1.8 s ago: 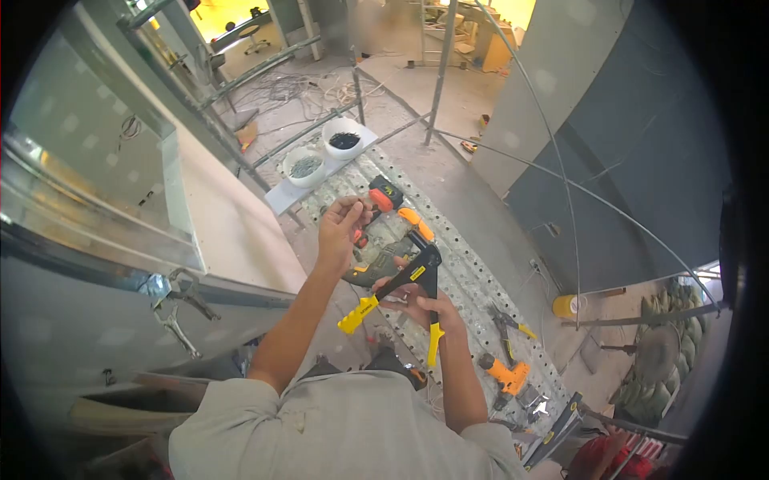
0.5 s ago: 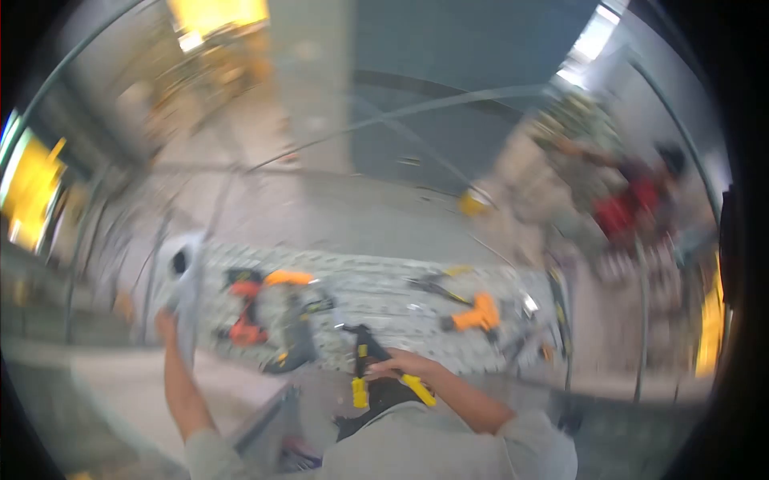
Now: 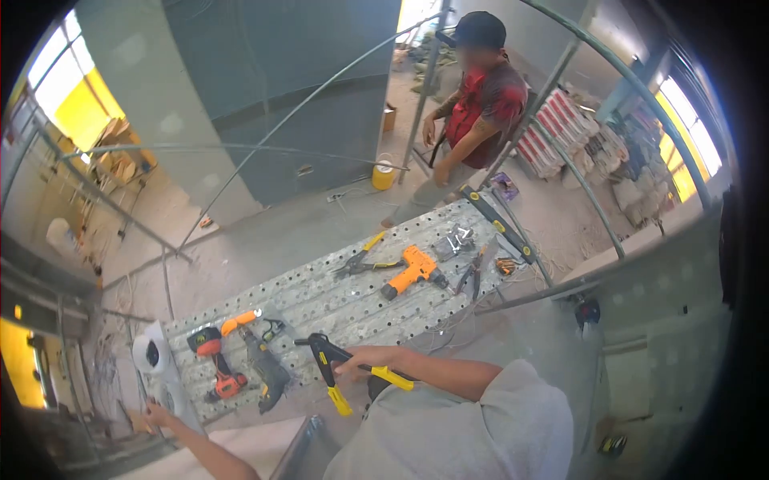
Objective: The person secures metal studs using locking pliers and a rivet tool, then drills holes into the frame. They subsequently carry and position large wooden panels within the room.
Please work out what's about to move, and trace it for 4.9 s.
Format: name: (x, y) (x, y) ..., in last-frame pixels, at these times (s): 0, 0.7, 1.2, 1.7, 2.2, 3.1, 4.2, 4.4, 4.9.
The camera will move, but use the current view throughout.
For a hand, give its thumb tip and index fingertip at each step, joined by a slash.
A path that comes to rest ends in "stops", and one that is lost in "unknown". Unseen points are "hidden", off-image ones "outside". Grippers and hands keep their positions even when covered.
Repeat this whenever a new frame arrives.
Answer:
black and yellow hand rivet gun: (336, 364) (272, 393) (256, 422) outside outside outside outside outside outside
small metal blind rivet: hidden (215, 390) (206, 432) outside outside outside hidden hidden hidden
left hand: (148, 397)/(150, 398) (204, 400)/(204, 396) (201, 440)/(200, 437) outside outside outside outside outside outside
right hand: (338, 372)/(331, 372) (291, 401)/(253, 398) (271, 424)/(245, 429) outside outside outside outside outside outside

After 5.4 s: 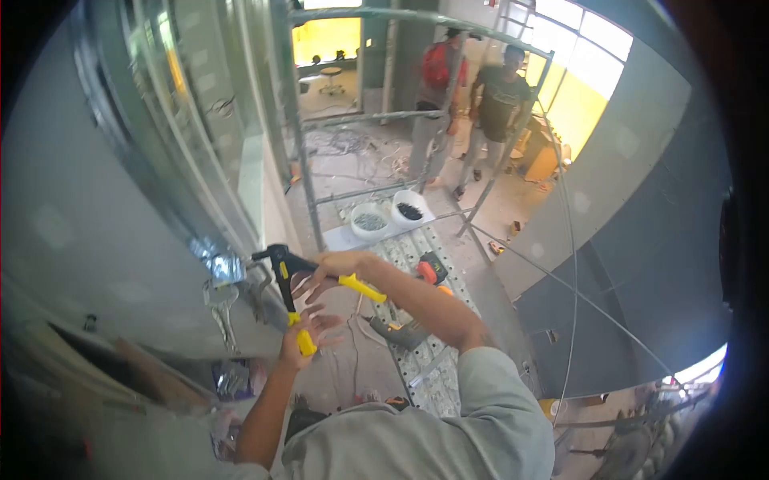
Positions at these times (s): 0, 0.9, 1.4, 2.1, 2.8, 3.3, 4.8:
black and yellow hand rivet gun: (296, 278) (292, 289) (294, 287) (483, 393) (423, 365) (304, 282) (292, 290)
left hand: (305, 315)/(325, 305) (302, 310)/(336, 305) (296, 307)/(323, 316) (257, 370)/(270, 373) (216, 346)/(233, 346) (297, 327)/(310, 326) (298, 329)/(303, 319)
right hand: (308, 287)/(292, 284) (281, 288)/(282, 298) (274, 287)/(288, 297) (471, 398)/(483, 384) (411, 373)/(418, 353) (304, 279)/(285, 277) (274, 302)/(282, 304)

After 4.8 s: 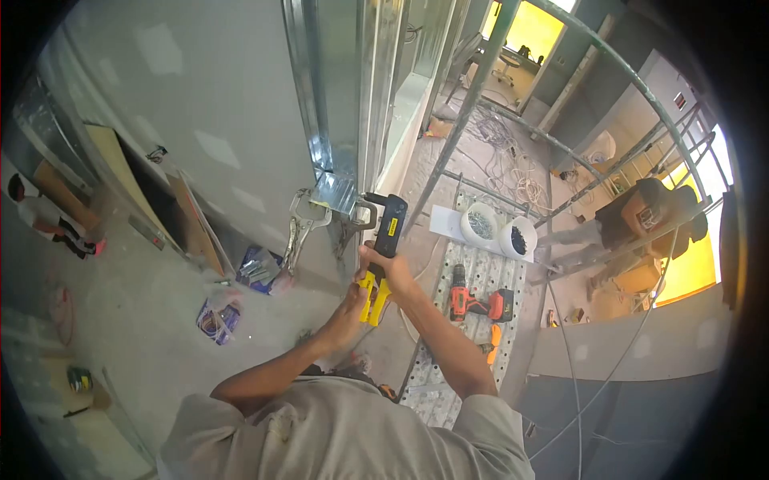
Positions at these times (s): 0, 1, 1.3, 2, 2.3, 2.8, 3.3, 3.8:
black and yellow hand rivet gun: (383, 250) (372, 260) (370, 265) (364, 231) (394, 294) (358, 361) (373, 421) (438, 433)
left hand: (364, 290)/(373, 281) (329, 291)/(356, 286) (308, 303)/(331, 304) (316, 303)/(334, 307) (314, 303)/(327, 311) (332, 368)/(327, 375) (324, 389)/(323, 396) (291, 259)/(302, 260)
right hand: (360, 251)/(365, 256) (359, 242)/(368, 260) (365, 239)/(372, 256) (366, 239)/(388, 250) (397, 275)/(401, 288) (358, 365)/(361, 359) (377, 434)/(375, 435) (421, 408)/(437, 407)

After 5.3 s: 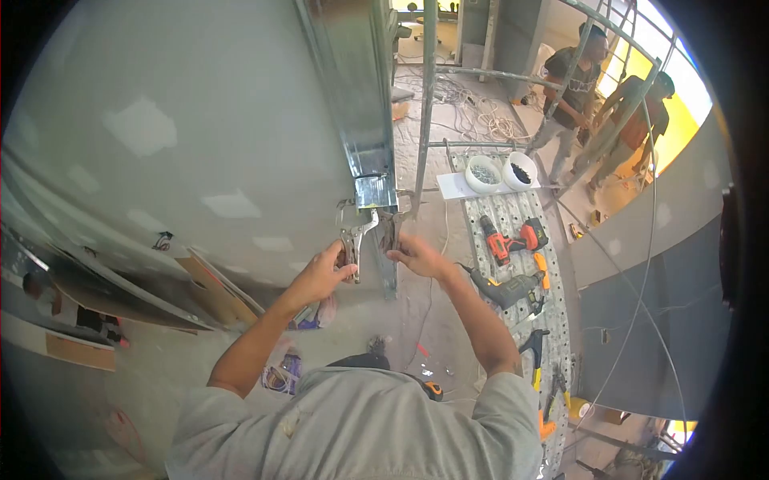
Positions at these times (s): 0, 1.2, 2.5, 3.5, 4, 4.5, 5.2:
shiny locking C-clamp pliers: (354, 240) (376, 258) hidden hidden hidden hidden hidden
dark locking C-clamp pliers: (390, 230) (525, 355) hidden hidden hidden hidden hidden
large plywood panel: hidden hidden (138, 376) (95, 382) (78, 378) (98, 380) (139, 459)
left hand: (354, 267)/(351, 258) (344, 282)/(354, 273) (290, 441)/(289, 440) (154, 455)/(156, 449) (110, 402)/(96, 393) (117, 438)/(103, 431) outside
right hand: (388, 252)/(386, 247) (511, 359)/(530, 359) (386, 380)/(387, 374) (163, 364)/(168, 375) (166, 354)/(168, 358) (169, 377)/(168, 383) (225, 465)/(221, 465)

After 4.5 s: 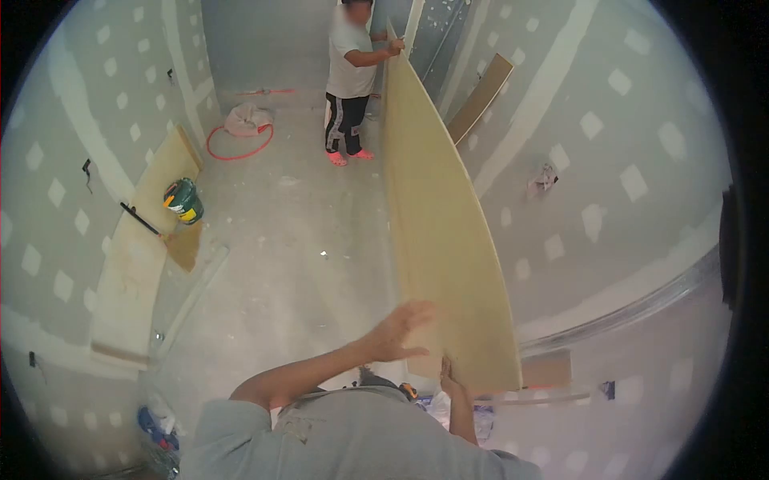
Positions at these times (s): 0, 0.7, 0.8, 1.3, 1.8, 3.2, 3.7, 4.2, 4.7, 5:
large plywood panel: (442, 222) (366, 379) (356, 366) outside (186, 447) (208, 330) (196, 333) (186, 310) (157, 408) outside
left hand: (425, 355)/(432, 317) (193, 423)/(179, 411) (207, 443)/(198, 428) outside/(258, 470) (162, 424)/(160, 412) (163, 392)/(161, 390) (165, 383)/(163, 383) (160, 402)/(163, 400) outside (257, 472)/(270, 466)
right hand: (463, 364)/(451, 358) (372, 463)/(366, 455) (355, 456)/(347, 451) (314, 470)/(302, 463) outside outside outside outside outside outside

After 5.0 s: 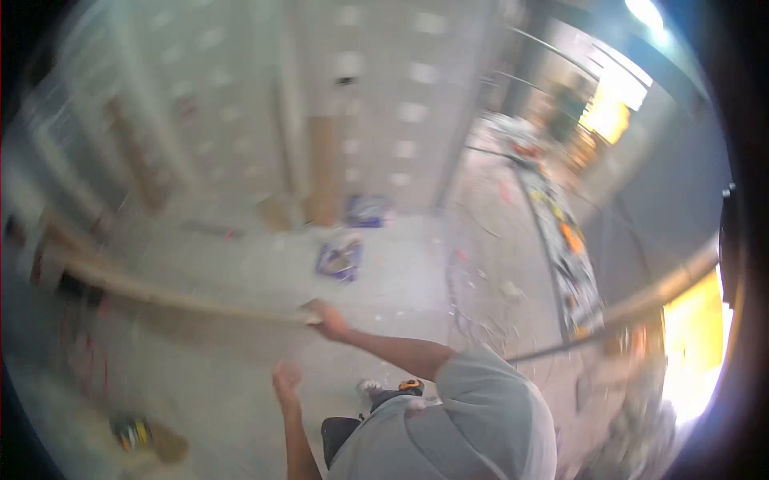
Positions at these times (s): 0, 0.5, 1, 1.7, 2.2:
large plywood panel: (180, 306) (209, 245) (220, 219) (226, 213) (209, 231)
left hand: (279, 370)/(285, 361) (305, 319)/(317, 324) (324, 277)/(341, 282) (328, 268)/(329, 261) (310, 291)/(314, 285)
right hand: (306, 326)/(305, 310) (308, 266)/(311, 256) (333, 195)/(336, 199) (324, 179)/(328, 187) (304, 184)/(309, 197)

